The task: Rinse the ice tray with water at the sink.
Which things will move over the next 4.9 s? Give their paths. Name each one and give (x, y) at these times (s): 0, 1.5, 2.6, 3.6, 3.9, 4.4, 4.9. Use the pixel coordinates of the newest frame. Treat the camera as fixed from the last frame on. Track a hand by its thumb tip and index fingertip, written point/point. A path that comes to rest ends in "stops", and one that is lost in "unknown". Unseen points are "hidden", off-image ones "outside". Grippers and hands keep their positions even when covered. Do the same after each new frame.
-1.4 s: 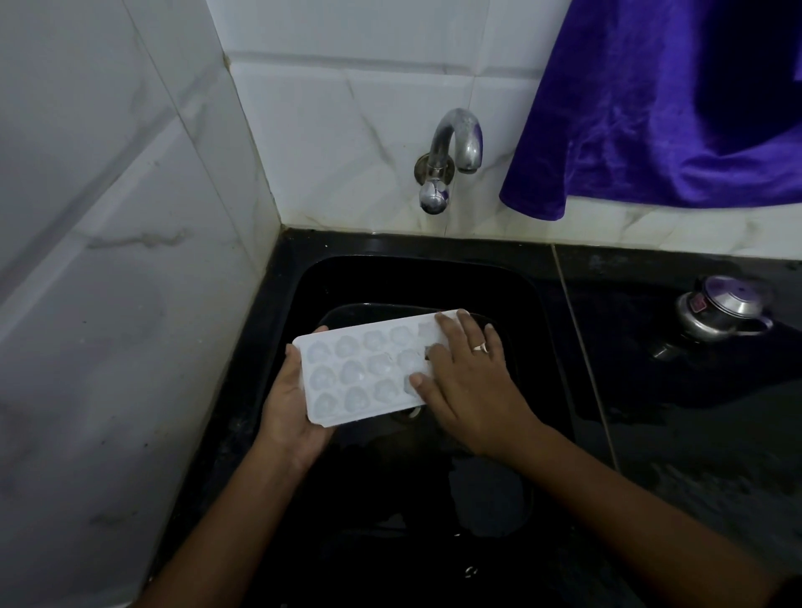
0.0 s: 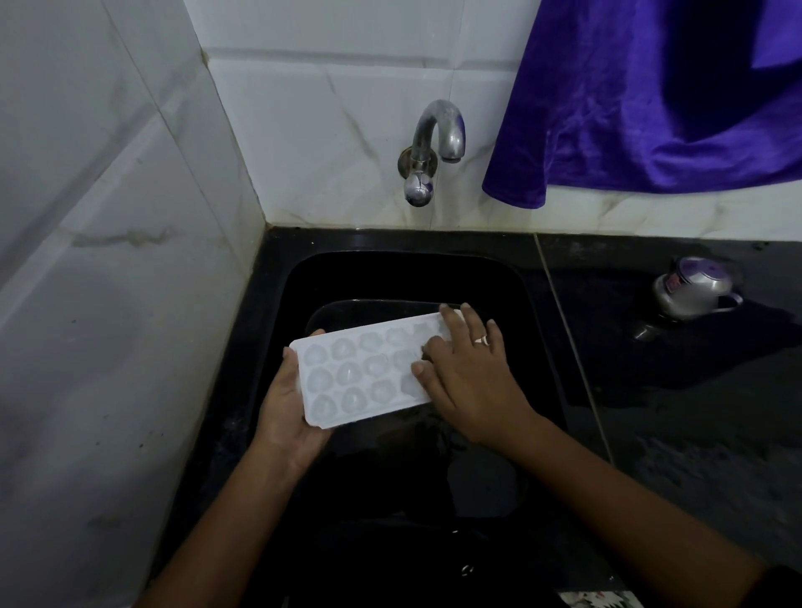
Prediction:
white plastic ice tray: (383, 366) (391, 358) (389, 350) (381, 347) stops
right hand: (420, 361)/(429, 356) (445, 355)/(450, 344) (449, 337)/(454, 330) (438, 348)/(446, 333) (438, 348)/(446, 329) (440, 357)/(446, 347) (441, 350)/(450, 342)

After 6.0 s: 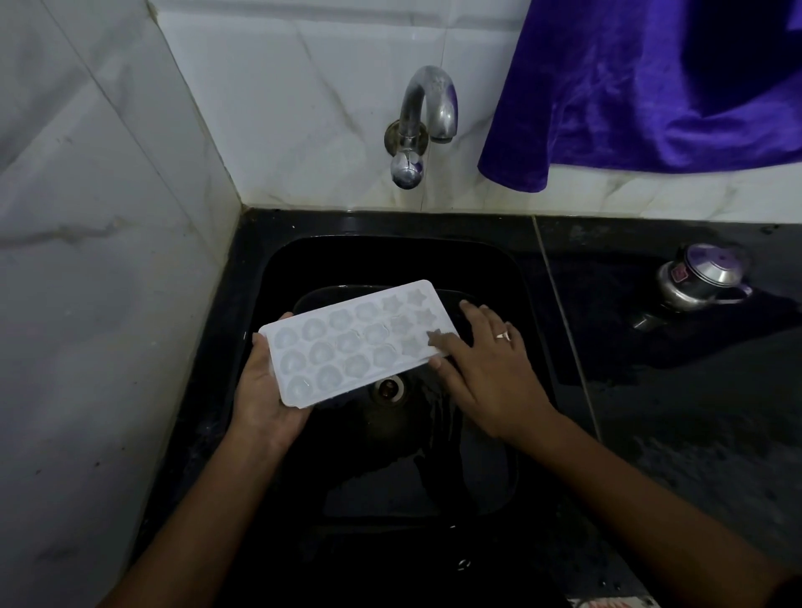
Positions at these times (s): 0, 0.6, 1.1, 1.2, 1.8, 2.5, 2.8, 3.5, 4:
white plastic ice tray: (360, 343) (353, 339) (364, 339) (372, 341) (373, 340) (364, 333) (369, 337) (357, 344) (341, 345)
left hand: (272, 328)/(309, 315) (260, 330)/(293, 315) (274, 326)/(309, 311) (276, 326)/(312, 314) (275, 326)/(311, 311) (272, 321)/(306, 309) (277, 322)/(312, 309) (257, 333)/(296, 316) (234, 327)/(276, 314)
right hand: (434, 355)/(438, 336) (440, 346)/(449, 324) (416, 362)/(419, 344) (415, 357)/(422, 347) (412, 356)/(425, 346) (399, 371)/(401, 350) (396, 375)/(399, 352) (382, 378)/(389, 363) (352, 401)/(367, 369)

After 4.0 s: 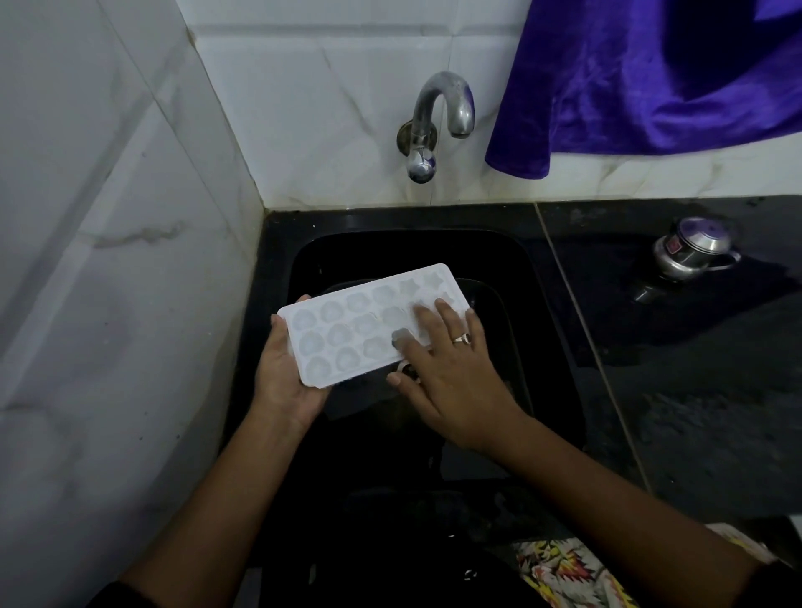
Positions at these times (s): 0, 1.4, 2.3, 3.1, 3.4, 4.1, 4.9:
white plastic ice tray: (376, 326) (442, 321) (424, 317) (443, 314) (438, 317) stops
left hand: (283, 314)/(315, 301) (347, 316)/(399, 306) (332, 310)/(371, 296) (347, 302)/(387, 291) (344, 304)/(384, 293) (348, 308)/(391, 299) (339, 311)/(381, 298)
right hand: (396, 369)/(403, 343) (473, 337)/(465, 328) (463, 344)/(457, 332) (458, 356)/(446, 339) (458, 359)/(443, 340) (458, 358)/(448, 345) (451, 373)/(440, 348)

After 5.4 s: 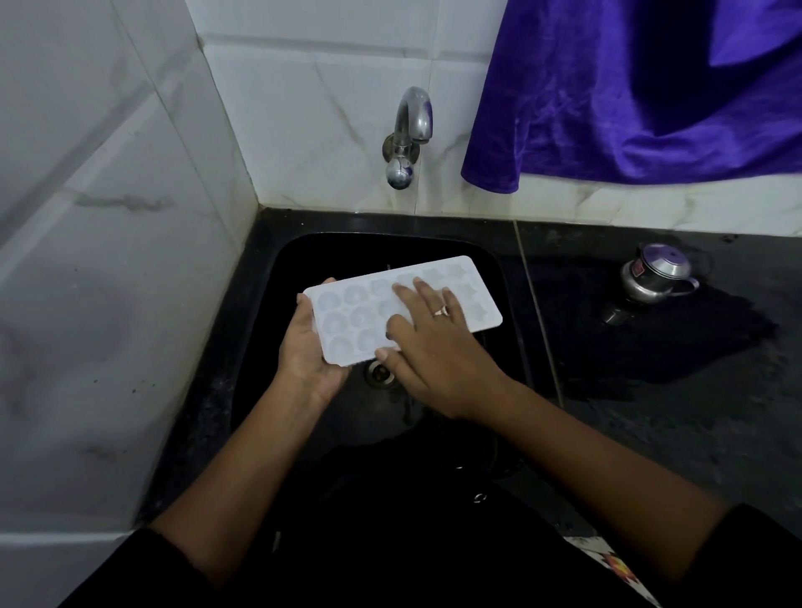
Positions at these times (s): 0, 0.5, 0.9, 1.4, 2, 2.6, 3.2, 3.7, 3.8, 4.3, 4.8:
white plastic ice tray: (401, 310) (401, 307) (407, 309) (403, 311) (403, 310) (404, 320) (405, 318) (408, 315) (417, 318) (416, 319) (411, 323)
left hand: (302, 291)/(341, 282) (306, 287)/(343, 277) (311, 290)/(354, 282) (305, 292)/(347, 284) (309, 288)/(350, 282) (313, 296)/(353, 290) (308, 292)/(351, 287) (316, 293)/(360, 289) (320, 292)/(363, 289) (320, 294)/(364, 288) (316, 299)/(363, 290)
right hand: (386, 345)/(395, 337) (375, 351)/(375, 337) (370, 359)/(376, 343) (375, 358)/(376, 338) (359, 364)/(373, 347) (368, 370)/(375, 353) (366, 366)/(374, 351) (356, 369)/(356, 348) (353, 367)/(353, 351) (350, 365)/(354, 353) (351, 372)/(353, 356)

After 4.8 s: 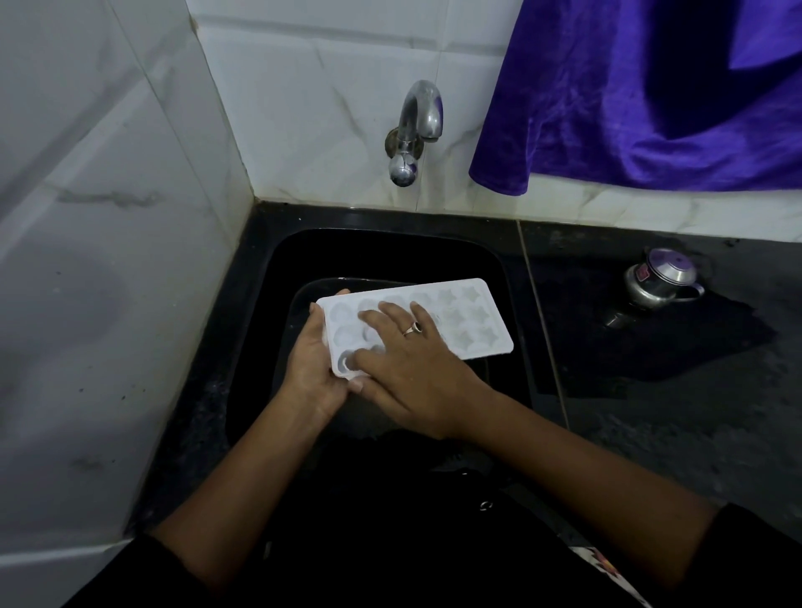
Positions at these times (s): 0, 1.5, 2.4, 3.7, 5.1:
white plastic ice tray: (415, 328) (419, 331) (426, 326) (374, 333) (347, 288)
left hand: (316, 302)/(366, 294) (322, 300)/(364, 296) (325, 307)/(365, 298) (273, 309)/(305, 311) (270, 273)/(307, 271)
right hand: (354, 381)/(354, 362) (351, 383)/(353, 365) (363, 384)/(367, 371) (425, 331)/(438, 313) (422, 263)/(418, 266)

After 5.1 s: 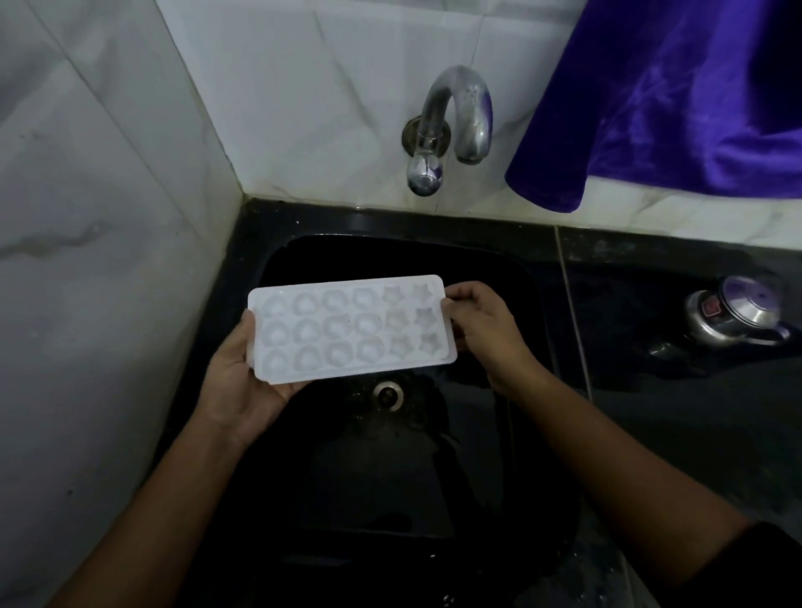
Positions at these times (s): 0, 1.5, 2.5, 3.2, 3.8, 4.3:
white plastic ice tray: (352, 328) (354, 313) (353, 303) (351, 303) (366, 307) (370, 297)
left hand: (256, 313)/(303, 306) (256, 310)/(300, 296) (256, 303)/(311, 290) (256, 299)/(297, 284) (274, 299)/(306, 284) (295, 279)/(328, 274)
right hand: (445, 297)/(440, 298) (429, 240)/(422, 257) (438, 249)/(434, 277) (437, 258)/(423, 262) (420, 276)/(433, 239) (417, 340)/(429, 272)

